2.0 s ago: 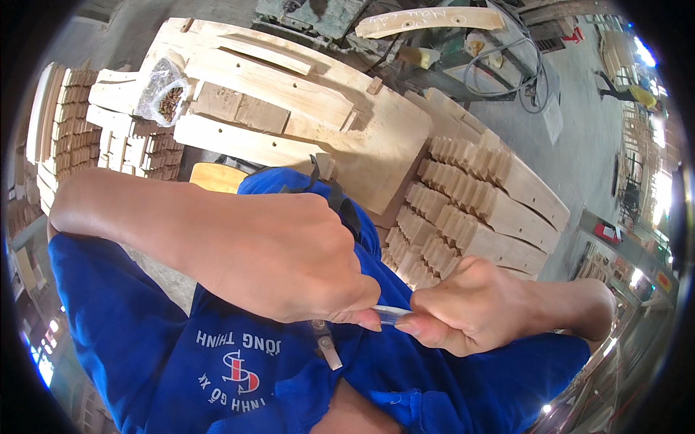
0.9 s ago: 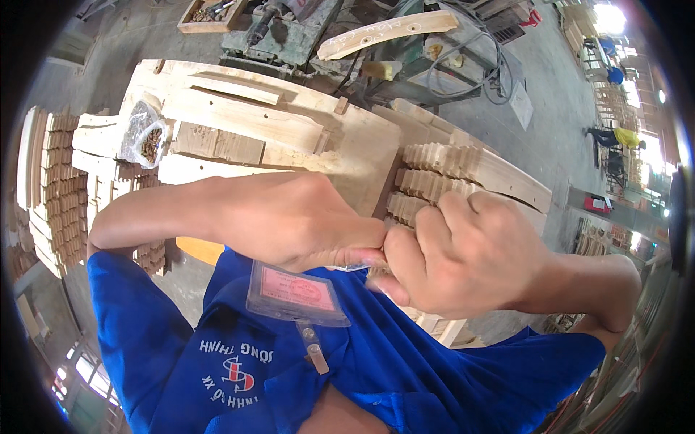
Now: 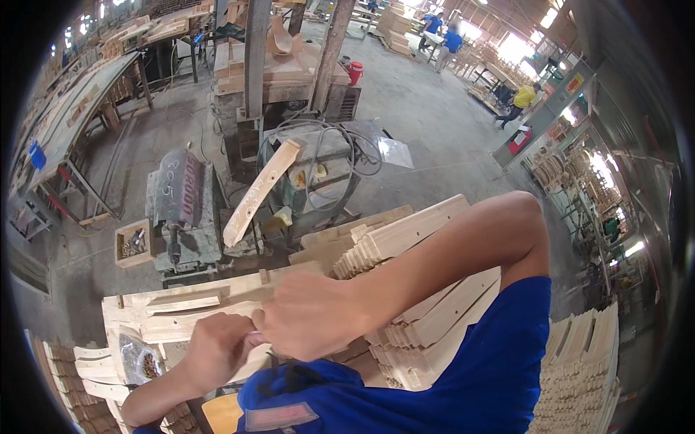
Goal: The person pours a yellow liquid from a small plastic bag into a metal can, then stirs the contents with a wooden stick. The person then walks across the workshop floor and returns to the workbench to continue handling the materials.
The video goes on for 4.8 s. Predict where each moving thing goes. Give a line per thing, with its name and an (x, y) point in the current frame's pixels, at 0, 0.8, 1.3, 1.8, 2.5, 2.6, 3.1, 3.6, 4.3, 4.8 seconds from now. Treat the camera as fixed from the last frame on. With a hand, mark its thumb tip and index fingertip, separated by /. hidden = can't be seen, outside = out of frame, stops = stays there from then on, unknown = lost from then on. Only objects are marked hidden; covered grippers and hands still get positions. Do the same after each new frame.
small plastic bag of yellow liquid: hidden (320, 397) hidden hidden (320, 399) (315, 385) (269, 338) (262, 319) (279, 313) (285, 301)
left hand: (264, 339)/(254, 336) (315, 414)/(288, 407) (283, 349)/(271, 346) (305, 402)/(293, 387) (309, 420)/(288, 413) (307, 406)/(294, 397) (269, 336)/(266, 323) (260, 337)/(254, 326) (259, 308)/(252, 306) (263, 287)/(277, 279)
right hand: (270, 344)/(292, 322) (330, 397)/(367, 381) (307, 337)/(306, 324) (316, 405)/(324, 366) (341, 401)/(365, 391) (328, 387)/(358, 375) (287, 339)/(279, 328) (263, 303)/(264, 296) (271, 317)/(269, 294) (281, 301)/(284, 287)

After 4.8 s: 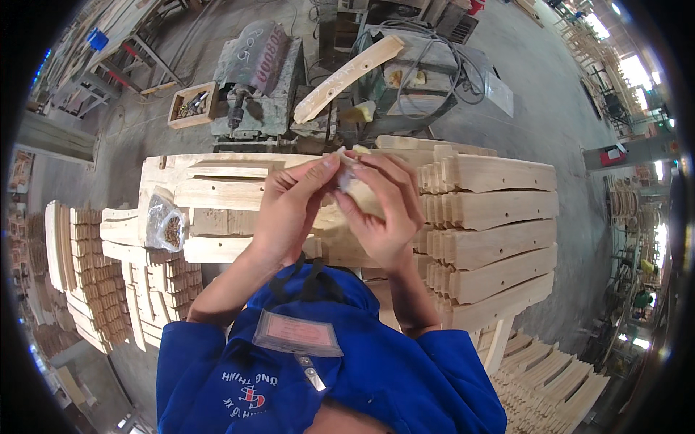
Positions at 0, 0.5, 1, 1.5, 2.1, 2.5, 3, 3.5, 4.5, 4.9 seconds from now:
small plastic bag of yellow liquid: (350, 187) (343, 187) (355, 212) (361, 212) (349, 194) (341, 187) (331, 196) (324, 218) (309, 221) (322, 217)
left hand: (328, 160)/(350, 156) (332, 187)/(332, 178) (344, 211)/(344, 195) (348, 204)/(357, 198) (340, 184)/(338, 178) (337, 187)/(342, 174) (325, 194)/(329, 183) (315, 205)/(322, 192) (309, 217)/(310, 206) (315, 217)/(317, 199)
right hand: (343, 186)/(356, 168) (347, 185)/(356, 180) (356, 201)/(365, 196) (364, 186)/(363, 187) (357, 190)/(359, 182) (348, 189)/(348, 179) (339, 194)/(341, 182) (332, 200)/(334, 192) (316, 217)/(314, 203) (321, 219)/(324, 201)

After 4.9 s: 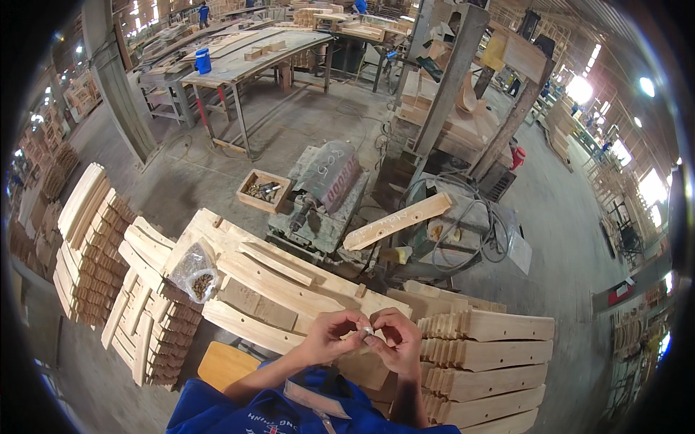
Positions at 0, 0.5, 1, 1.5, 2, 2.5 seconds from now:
small plastic bag of yellow liquid: (366, 336) (367, 339) (356, 346) (344, 344) (355, 343) (353, 341)
left hand: (360, 334)/(366, 323) (367, 328)/(370, 318) (358, 329)/(363, 322) (346, 329)/(348, 321) (353, 326)/(351, 319) (344, 320)/(346, 313)

